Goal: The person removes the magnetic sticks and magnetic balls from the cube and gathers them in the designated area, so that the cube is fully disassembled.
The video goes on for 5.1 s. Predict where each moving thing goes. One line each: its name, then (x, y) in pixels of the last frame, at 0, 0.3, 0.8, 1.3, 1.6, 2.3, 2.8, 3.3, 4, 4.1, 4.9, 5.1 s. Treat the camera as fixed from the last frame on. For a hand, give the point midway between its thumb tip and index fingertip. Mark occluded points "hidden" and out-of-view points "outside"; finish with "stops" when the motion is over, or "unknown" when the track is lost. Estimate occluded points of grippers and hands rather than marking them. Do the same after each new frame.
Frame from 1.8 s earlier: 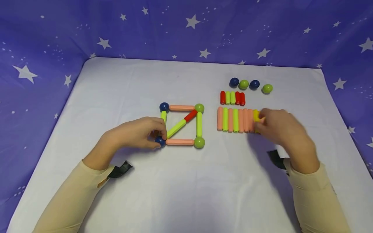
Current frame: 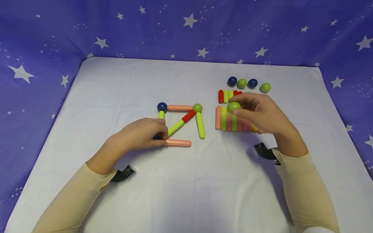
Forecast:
long pink magnetic stick: (281, 123) (281, 123) (281, 123) (281, 123) (281, 123) (281, 123) (281, 123) (281, 123) (281, 123) (281, 123) (271, 125) (271, 125)
green magnetic ball: (234, 108) (277, 92) (276, 92) (271, 89) stops
long pink magnetic stick: (178, 143) (178, 143) (178, 143) (178, 143) (178, 143) (176, 142) (185, 154) (287, 111) (286, 119) (285, 118) (276, 120) (275, 120)
row of pink, lime and yellow magnetic sticks: (247, 124) (247, 124) (247, 124) (247, 124) (247, 124) (247, 124) (247, 124) (247, 124) (247, 124) (247, 124) (238, 118) (238, 119)
right hand: (232, 107) (274, 90) (275, 90) (271, 86) (275, 87) (188, 140) (188, 154) (284, 109) (283, 115) (281, 113) (270, 115) (268, 111)

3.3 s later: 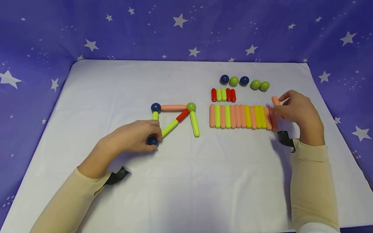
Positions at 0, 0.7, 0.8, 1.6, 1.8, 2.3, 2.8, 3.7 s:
long pink magnetic stick: (273, 119) (273, 119) (273, 119) (263, 121) (263, 121) hidden hidden (263, 122)
long pink magnetic stick: (278, 107) (277, 114) (276, 114) (267, 116) (267, 116) hidden hidden (267, 121)
row of pink, lime and yellow magnetic sticks: (241, 116) (241, 116) (241, 116) (231, 116) stops
right hand: (275, 104) (274, 111) (272, 109) (262, 111) (260, 108) (236, 110) (250, 109) unknown

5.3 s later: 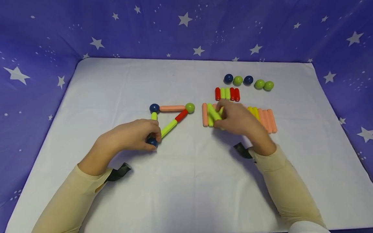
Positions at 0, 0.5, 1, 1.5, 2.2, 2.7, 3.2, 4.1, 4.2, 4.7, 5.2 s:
long lime magnetic stick: (215, 115) (278, 119) stops
green magnetic ball: (190, 107) (190, 107) (190, 107) hidden hidden (233, 79) (288, 87) (278, 86) stops
short red magnetic stick: (181, 116) (181, 116) (181, 116) (181, 116) (181, 116) (181, 116) (181, 116) (181, 116) (181, 116) (181, 116) (206, 107)
right hand: (218, 119) (280, 120) (262, 110) (183, 107) (180, 110) (231, 77) (284, 85) (282, 82) (283, 82) (254, 85) (178, 127)

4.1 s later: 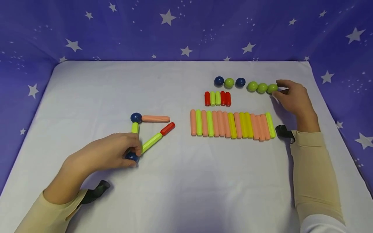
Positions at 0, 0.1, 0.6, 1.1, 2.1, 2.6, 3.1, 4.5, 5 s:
short red magnetic stick: (168, 129) (168, 129) (168, 129) (192, 118) (235, 98) (231, 99) stops
long lime magnetic stick: (152, 142) (152, 142) (152, 142) (152, 142) (152, 142) (152, 142) (144, 146) (282, 123) (273, 129)
right hand: (277, 84) (278, 83) (245, 89) (162, 138) (234, 93) (232, 97) (156, 144) (283, 125) (231, 120)

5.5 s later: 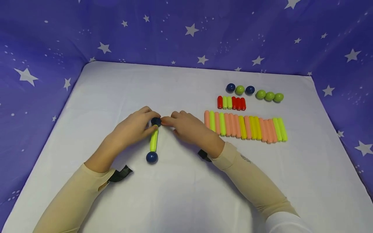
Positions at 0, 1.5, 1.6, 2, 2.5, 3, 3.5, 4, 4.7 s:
long pink magnetic stick: (167, 121) hidden hidden (287, 127) stops
dark blue magnetic ball: (156, 122) (155, 125) (157, 125) (182, 140) (210, 121) (280, 94) (288, 98) stops
dark blue magnetic ball: (152, 157) (150, 163) (150, 163) (151, 169) (153, 164) (150, 160) (149, 159) (149, 159) (181, 122)
long lime magnetic stick: (154, 140) (153, 143) (154, 144) (166, 155) (164, 147) (164, 145) (163, 145) (163, 145) (172, 138)
left hand: (157, 123) (152, 131) (154, 135) (172, 152) (169, 143) stops

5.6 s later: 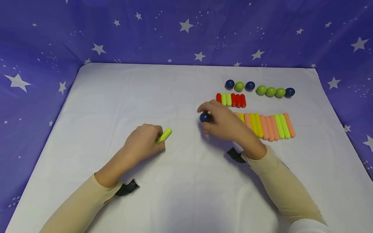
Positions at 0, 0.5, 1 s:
dark blue magnetic ball: (206, 117) (298, 89) (299, 96)
right hand: (201, 119) (293, 87) (299, 92)

